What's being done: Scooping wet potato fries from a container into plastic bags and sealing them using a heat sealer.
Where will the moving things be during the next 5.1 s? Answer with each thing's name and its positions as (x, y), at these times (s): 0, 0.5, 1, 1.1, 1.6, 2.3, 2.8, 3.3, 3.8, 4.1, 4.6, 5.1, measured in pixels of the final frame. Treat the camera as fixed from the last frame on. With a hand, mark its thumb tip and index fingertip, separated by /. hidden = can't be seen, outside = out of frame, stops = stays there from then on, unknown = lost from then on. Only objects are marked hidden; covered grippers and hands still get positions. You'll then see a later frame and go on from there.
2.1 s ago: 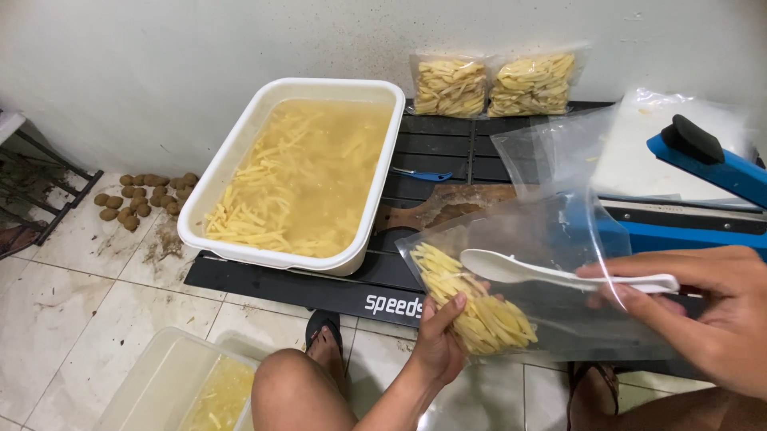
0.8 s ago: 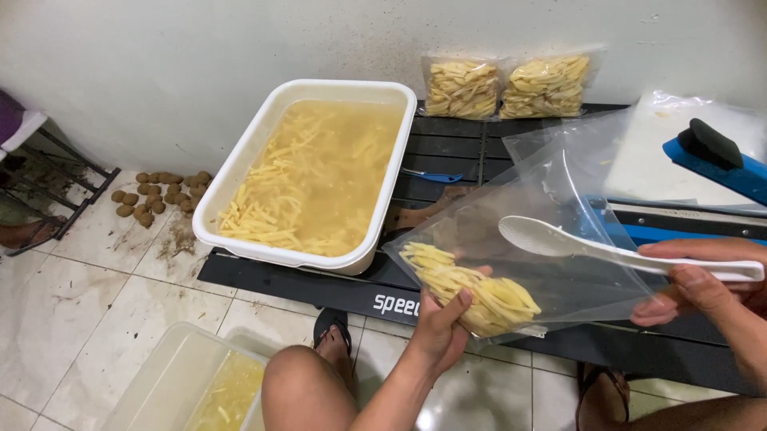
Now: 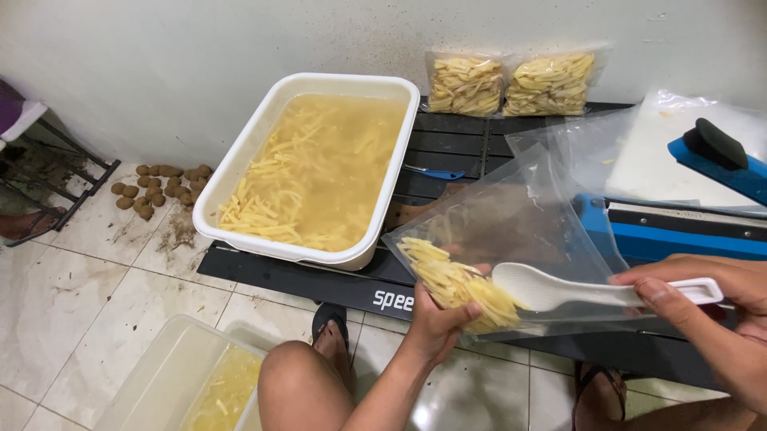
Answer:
clear plastic bag partly filled with fries: (503, 257) (517, 285) (429, 303) (339, 288) (129, 251) (139, 253) (153, 237) (159, 236) (167, 233) stops
white plastic rice spoon: (587, 292) (592, 202) (596, 135) (497, 156) (300, 215) (350, 124) (362, 141) (373, 160) (358, 184) (361, 150) (339, 198) (336, 194)
left hand: (478, 307)/(456, 253) (477, 329)/(456, 271) (359, 359)/(374, 289) (282, 343)/(309, 285) (112, 337)/(171, 258) (103, 342)/(164, 271) (128, 331)/(192, 263) (134, 323)/(193, 261) (138, 318)/(193, 264) (136, 319)/(198, 262) (141, 307)/(188, 261) (140, 309)/(189, 263)

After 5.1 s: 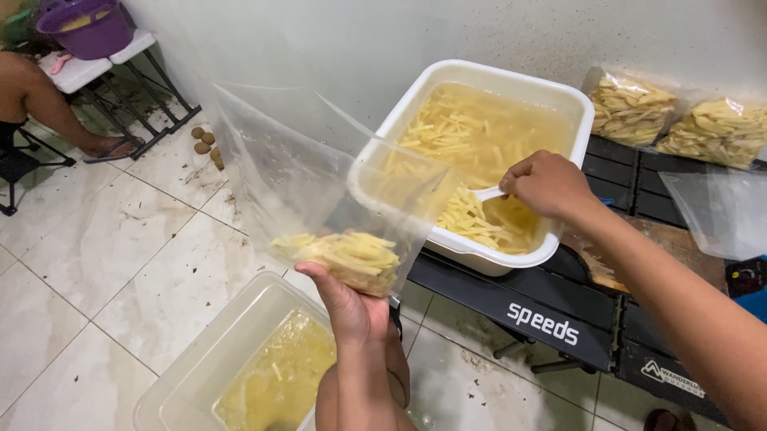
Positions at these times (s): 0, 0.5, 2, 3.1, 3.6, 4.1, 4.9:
clear plastic bag partly filled with fries: (330, 194) (328, 196) (338, 191) (345, 190) (345, 191) (352, 189) (395, 184)
white plastic rice spoon: (485, 194) (494, 193) (520, 213) (502, 207) (510, 198) (523, 218) (534, 213)
spoonful of potato fries: hidden (461, 199) (488, 232) (467, 215) (480, 203) (487, 227) (503, 217)
left hand: (301, 266)/(330, 229) (300, 267)/(324, 230) (310, 266)/(346, 232) (317, 260)/(353, 231) (315, 262)/(353, 231) (319, 261)/(355, 232) (359, 253)/(382, 220)
right hand: (510, 187)/(501, 201) (535, 178)/(532, 193) (549, 184)/(544, 186) (535, 191)/(534, 194) (552, 182)/(546, 191) (563, 196)/(557, 200) (581, 199)/(573, 208)

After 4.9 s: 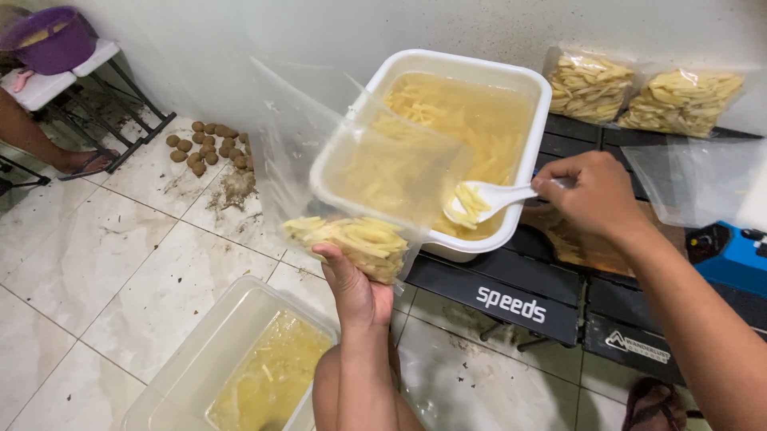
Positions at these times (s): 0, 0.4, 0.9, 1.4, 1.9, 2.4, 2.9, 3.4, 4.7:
clear plastic bag partly filled with fries: (354, 180) (429, 199) (641, 306) (654, 309) (687, 316) (681, 309) (665, 299) (662, 301) (652, 303)
white plastic rice spoon: (497, 198) (624, 169) (724, 247) outside (753, 323) (738, 324) (710, 305) (727, 307) (751, 327)
spoonful of potato fries: (467, 204) (576, 164) (658, 233) (730, 295) (675, 307) (654, 305) (631, 292) (642, 300) hidden
left hand: (319, 251)/(346, 216) (376, 257)/(401, 228) (553, 313)/(555, 299) (584, 308)/(564, 293) (611, 317)/(593, 302) (584, 307)/(587, 278) (558, 287)/(585, 271) (565, 289)/(569, 266) (575, 291)/(562, 267)
right hand: (539, 181)/(534, 190) (687, 164)/(688, 179) unknown

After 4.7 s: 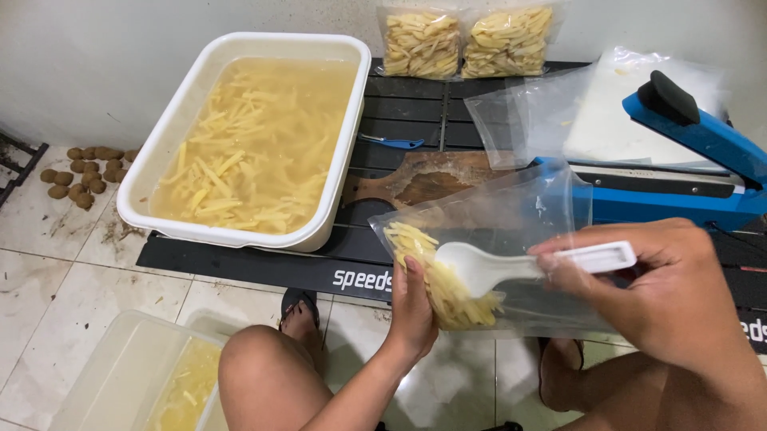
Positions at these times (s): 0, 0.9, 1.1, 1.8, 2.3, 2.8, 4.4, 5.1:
clear plastic bag partly filled with fries: (485, 251) (488, 250) (487, 247) (493, 249) (481, 233) (483, 239) (240, 182) (105, 181)
white plastic rice spoon: (521, 266) (536, 254) (522, 259) (521, 239) (574, 252) (575, 275) (567, 114) (324, 84)
left hand: (407, 259)/(417, 233) (402, 266)/(418, 233) (400, 265)/(428, 241) (406, 268)/(438, 245) (431, 282)/(415, 219) (430, 285)/(435, 233) (187, 275)/(188, 201) (82, 274)/(110, 218)
right hand: (539, 264)/(537, 260) (570, 258)/(559, 243) (561, 267)/(551, 250) (562, 257)/(547, 238) (639, 248)/(615, 236) (618, 287)/(591, 277) (586, 205)/(579, 195) (361, 80)/(370, 87)

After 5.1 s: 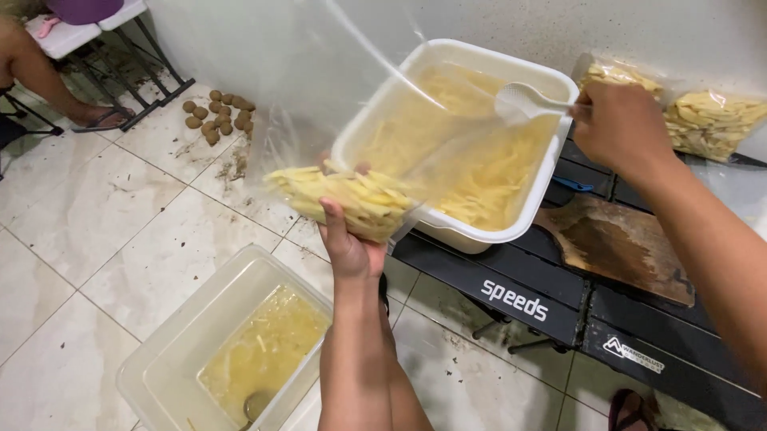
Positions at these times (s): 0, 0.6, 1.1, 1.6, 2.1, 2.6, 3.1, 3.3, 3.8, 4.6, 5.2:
clear plastic bag partly filled with fries: (360, 132) (351, 132) (342, 132) (339, 131) (339, 129) (340, 132) (342, 131) (344, 132) (348, 135) (347, 135) (344, 143)
white plastic rice spoon: (536, 105) hidden hidden (490, 152) (499, 169) (527, 128) (497, 183) (485, 186) (483, 179) (487, 176) (497, 170)
spoonful of potato fries: hidden hidden hidden hidden hidden hidden hidden hidden (450, 179) (460, 177) (467, 171)
left hand: (325, 203)/(333, 163) (307, 204)/(325, 166) (303, 202)/(340, 168) (303, 201)/(324, 171) (303, 201)/(326, 169) (305, 203)/(338, 173) (305, 202)/(343, 172) (305, 202)/(332, 172) (316, 194)/(345, 168) (311, 196)/(351, 170) (309, 204)/(337, 178)
right hand: (580, 113)/(583, 122) (564, 96)/(564, 116) (545, 126)/(547, 124) (503, 148)/(508, 157) (519, 159)/(515, 172) (577, 117)/(578, 129) (536, 166)/(528, 177) (517, 174)/(510, 175) (526, 167)/(515, 174) (535, 166)/(526, 174) (546, 163)/(536, 168)

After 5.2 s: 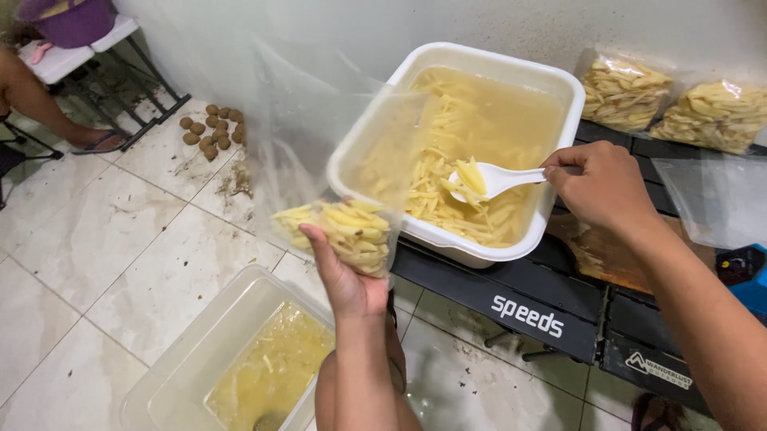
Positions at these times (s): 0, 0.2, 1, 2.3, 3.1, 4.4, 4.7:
clear plastic bag partly filled with fries: (338, 162) (327, 158) (327, 162) (341, 156) (357, 160) (643, 322) (679, 339)
white plastic rice spoon: (501, 178) (508, 177) (493, 205) (498, 197) (499, 199) outside outside
spoonful of potato fries: (469, 181) (476, 178) (457, 211) (464, 208) (464, 211) outside (766, 345)
left hand: (304, 230)/(333, 197) (299, 229)/(334, 197) (302, 228)/(335, 199) (308, 222)/(347, 193) (317, 217)/(336, 191) (552, 317)/(538, 302) (590, 326)/(578, 311)
right hand: (553, 169)/(541, 174) (560, 165)/(549, 172) (531, 187)/(527, 196) (538, 171)/(534, 186) (536, 176)/(534, 190) outside outside

